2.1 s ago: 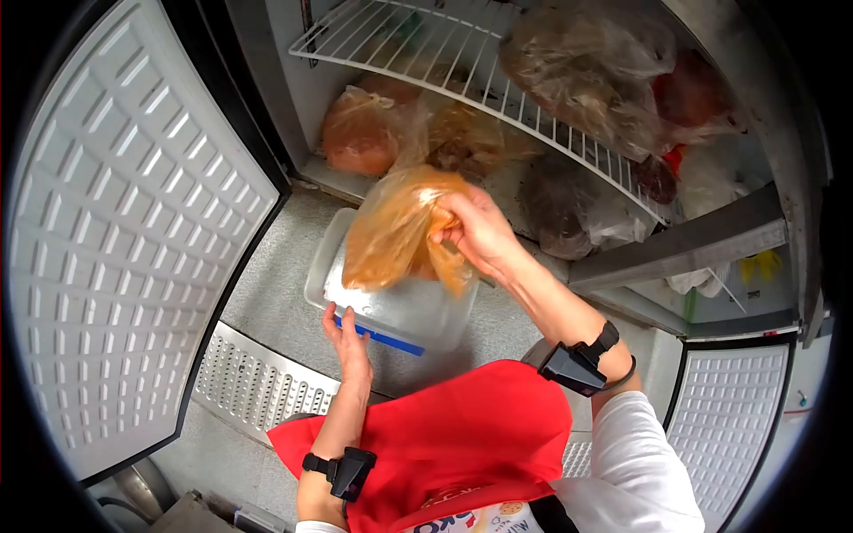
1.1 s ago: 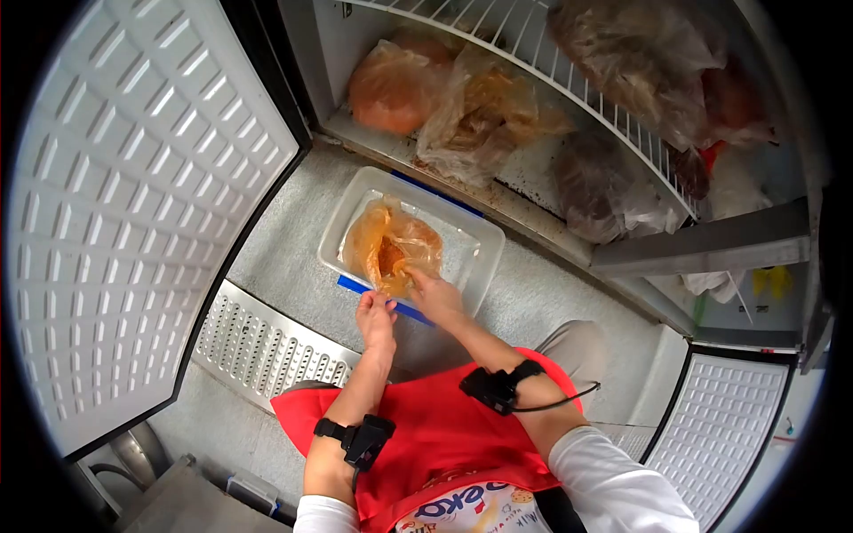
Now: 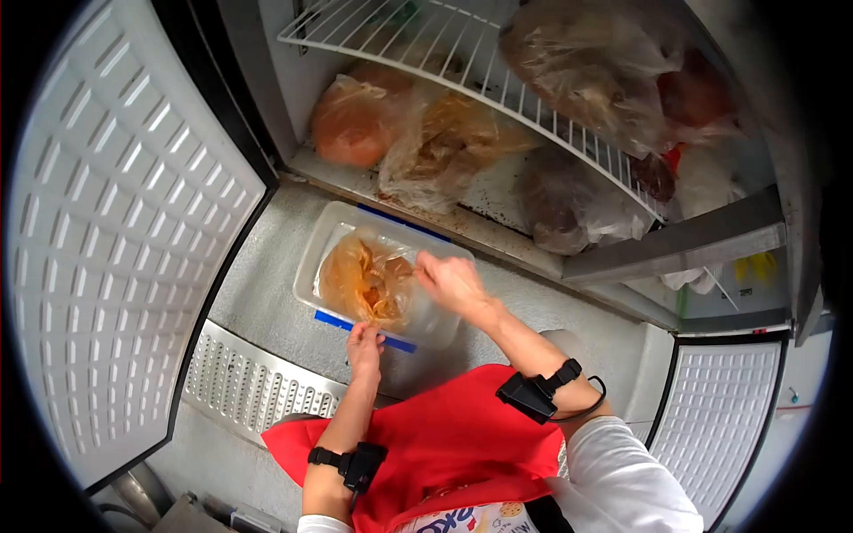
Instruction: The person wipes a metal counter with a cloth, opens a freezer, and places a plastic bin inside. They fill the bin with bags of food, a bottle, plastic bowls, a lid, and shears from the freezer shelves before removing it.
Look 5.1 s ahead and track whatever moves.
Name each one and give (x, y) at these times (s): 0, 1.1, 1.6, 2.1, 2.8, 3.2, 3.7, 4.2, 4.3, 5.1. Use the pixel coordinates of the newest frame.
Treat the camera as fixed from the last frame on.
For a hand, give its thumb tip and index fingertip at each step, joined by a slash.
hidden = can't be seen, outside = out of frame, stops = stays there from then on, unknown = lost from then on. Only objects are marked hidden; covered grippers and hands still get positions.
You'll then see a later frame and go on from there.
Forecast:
metal spoon: hidden (528, 157) (507, 220) (508, 191) stops
clear bag of yellow food: (446, 149) (446, 149) (446, 149) (446, 149) (402, 229) (412, 275) (410, 282) (392, 269) (394, 270) (407, 303)
left hand: (375, 325)/(373, 324) (376, 323)/(370, 320) (377, 327)/(365, 314) (393, 329)/(380, 310) (345, 311)/(332, 306) (392, 314)/(387, 296) (402, 330)/(390, 312) (390, 335)/(380, 319) (390, 336)/(381, 322) (399, 312)/(397, 302)
right hand: (421, 281)/(423, 273) (600, 200)/(600, 203) (545, 246)/(542, 244) (463, 228)/(465, 197) (358, 262)/(360, 256) (384, 279)/(389, 276) (446, 327)/(437, 286) (386, 313)/(372, 290) (385, 317)/(373, 297) (372, 173)/(373, 163)

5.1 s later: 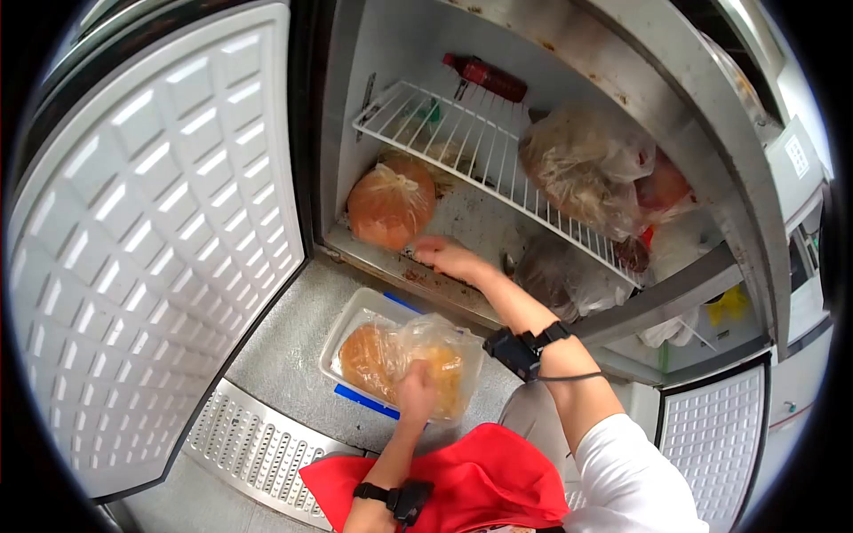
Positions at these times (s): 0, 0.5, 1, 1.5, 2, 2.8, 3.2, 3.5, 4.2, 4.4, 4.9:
knotted bag of orange food: (391, 203) (386, 205) (389, 205) (388, 287) (446, 220) (430, 93) stops
red sauce bottle: (486, 76) (486, 76) (486, 76) (486, 76) (486, 76) (486, 76) (486, 76) (480, 78) (499, 107) (501, 109) (504, 134)
left hand: (426, 375)/(424, 367) (404, 378)/(394, 361) (392, 383)/(382, 366) (383, 358)/(364, 343) (455, 392)/(408, 346) (415, 385)/(379, 354) (394, 393)/(354, 366) (375, 391)/(334, 376) (401, 377)/(357, 352) (392, 384)/(354, 360) (403, 381)/(369, 356)
right hand: (416, 255)/(413, 247) (407, 197)/(411, 196) (397, 180)/(398, 188) (406, 236)/(402, 248) (515, 135)/(517, 155) (484, 78)/(492, 63) (499, 91)/(508, 82) (503, 91)/(514, 83) (488, 100)/(501, 95) (488, 99)/(497, 106) (535, 180)/(497, 167)

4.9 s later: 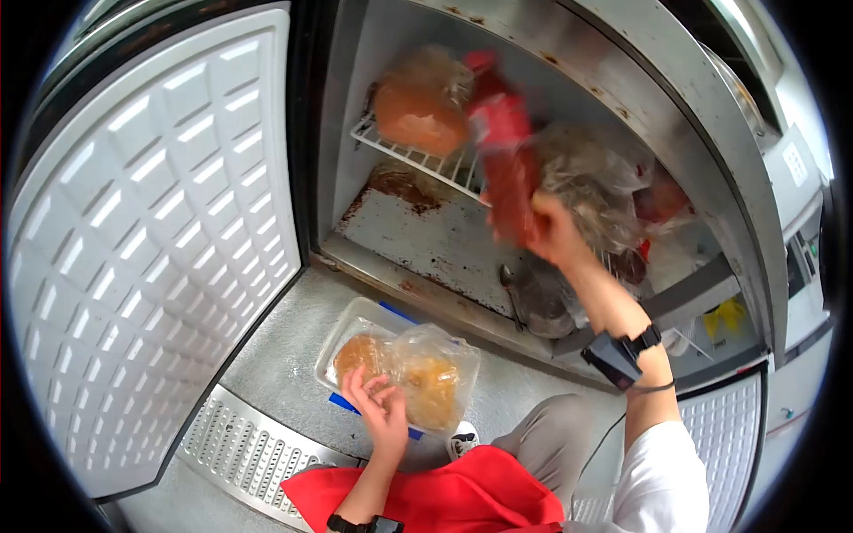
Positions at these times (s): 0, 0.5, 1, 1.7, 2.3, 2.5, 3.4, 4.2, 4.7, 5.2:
red sauce bottle: (504, 147) (395, 375) (413, 365) stops
large clear bag of brownish food: (586, 180) (586, 180) (586, 180) (572, 161) (517, 130) (502, 130) (515, 133) stops
small orange-brown bun: hidden hidden hidden hidden (590, 199) (590, 199) (581, 201) (439, 349) hidden hidden
small bag of dark red meat: (628, 266) (628, 266) (628, 266) (628, 266) (628, 266) (628, 266) (628, 266) (628, 266) (621, 250) (619, 247)
left hand: (399, 392)/(364, 367) (404, 393)/(363, 375) (401, 386)/(364, 367) (397, 387)/(365, 367) (395, 389)/(370, 367) (392, 391)/(369, 368) (409, 381)/(381, 363) (402, 376)/(377, 359) (406, 377)/(381, 359) (397, 378)/(371, 364)
right hand: (534, 195)/(496, 180) (422, 385)/(416, 358) (592, 250)/(603, 237) (570, 147)/(579, 148) (531, 110)/(535, 109) (498, 112)/(502, 112) (586, 202)/(592, 193) (567, 227)/(561, 213) (621, 244)/(624, 238) (631, 231)/(633, 229)

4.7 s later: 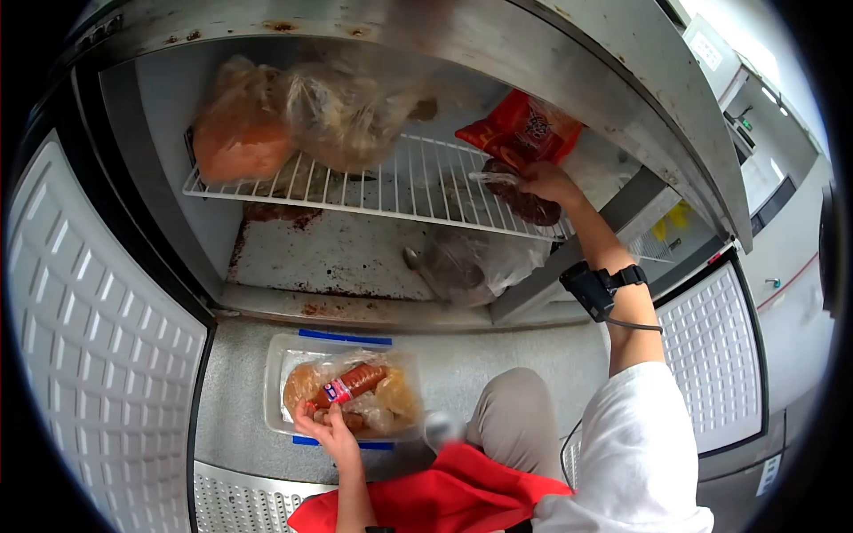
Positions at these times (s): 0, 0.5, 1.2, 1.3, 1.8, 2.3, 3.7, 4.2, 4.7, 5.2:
small bag of dark red meat: (522, 193) (521, 189) (487, 196) (451, 241) (331, 374) (331, 374) hidden hidden hidden hidden
red printed food package: (524, 131) (524, 131) (524, 131) (524, 131) (525, 132) (523, 135) (340, 367) (339, 382) (344, 386) (340, 373)
left hand: (333, 409)/(303, 400) (326, 412)/(297, 406) (328, 407)/(298, 401) (324, 408)/(297, 403) (314, 410)/(293, 406) (320, 409)/(297, 405) (276, 438)/(271, 434) (256, 451)/(254, 450) (292, 421)/(284, 421) (290, 421)/(281, 424)
right hand: (520, 187)/(523, 179) (528, 169)/(531, 166) (482, 177)/(457, 166) (437, 198)/(412, 194) (539, 141)/(551, 131) (523, 140)/(520, 136) (380, 374)/(333, 344) (334, 403)/(313, 382) (322, 373)/(294, 352) (474, 143)/(470, 124)

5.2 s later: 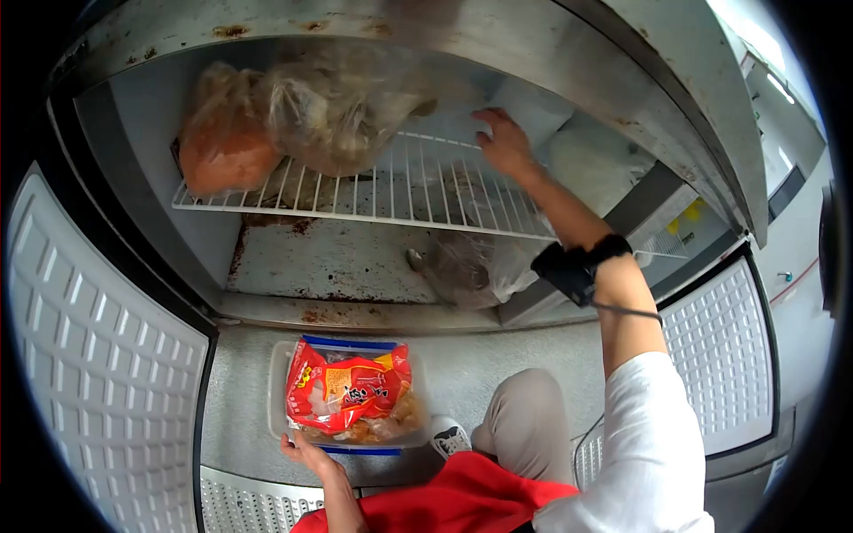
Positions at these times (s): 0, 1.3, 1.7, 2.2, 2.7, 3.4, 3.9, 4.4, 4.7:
wrapped stack of plastic bowls: (533, 113) (521, 118) (517, 118) (455, 233) (346, 417) (317, 411) (318, 409) (318, 403) (322, 403)
left hand: (293, 431)/(284, 433) (286, 436)/(276, 436) (296, 426)/(289, 423) (305, 423)/(300, 418) (285, 440)/(292, 434) (321, 416)/(291, 418) (316, 417)/(289, 417) (359, 415)/(322, 395) (358, 418)/(327, 395)
right hand: (476, 139)/(471, 118) (513, 102)/(528, 90) (513, 113)/(531, 108) (553, 232)/(532, 187) (376, 367)/(335, 344) (380, 444)/(327, 415) (354, 423)/(320, 398) (540, 321)/(501, 300) (484, 179)/(474, 163)

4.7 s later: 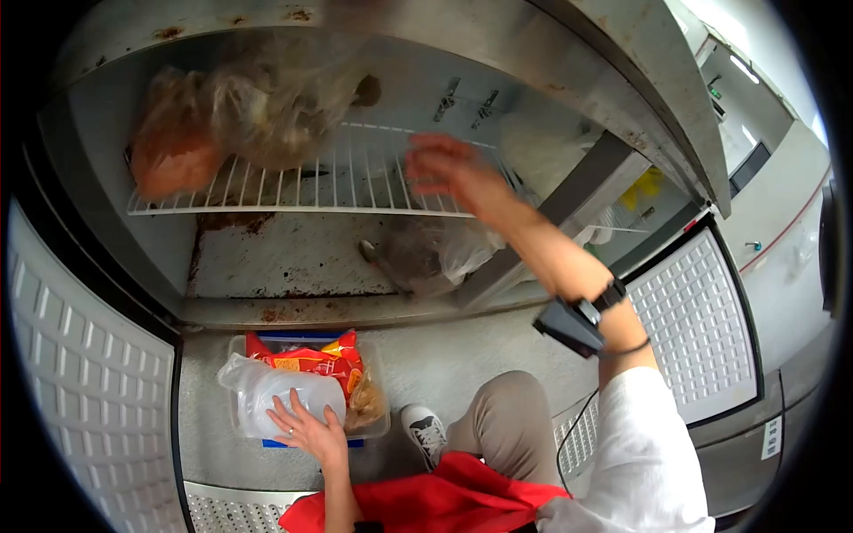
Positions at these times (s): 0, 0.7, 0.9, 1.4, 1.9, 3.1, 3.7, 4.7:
empty clear plastic bag: hidden hidden hidden (405, 78) (406, 91) (292, 282) (325, 385) (363, 397)
square translucent plastic lid: hidden hidden hidden hidden hidden hidden (369, 148) (388, 152)
left hand: (325, 414)/(291, 393) (295, 421)/(268, 400) (295, 420)/(267, 400) (298, 421)/(267, 399) (295, 422)/(264, 400) (285, 420)/(245, 411) (357, 421)/(333, 400) (363, 414)/(362, 404)
right hand: (420, 159)/(412, 146) (394, 95)/(405, 77) (380, 94)/(387, 78) (388, 90)/(396, 75) (414, 92)/(425, 89) (343, 346)/(299, 341) (319, 371)/(310, 369) (424, 126)/(369, 129)

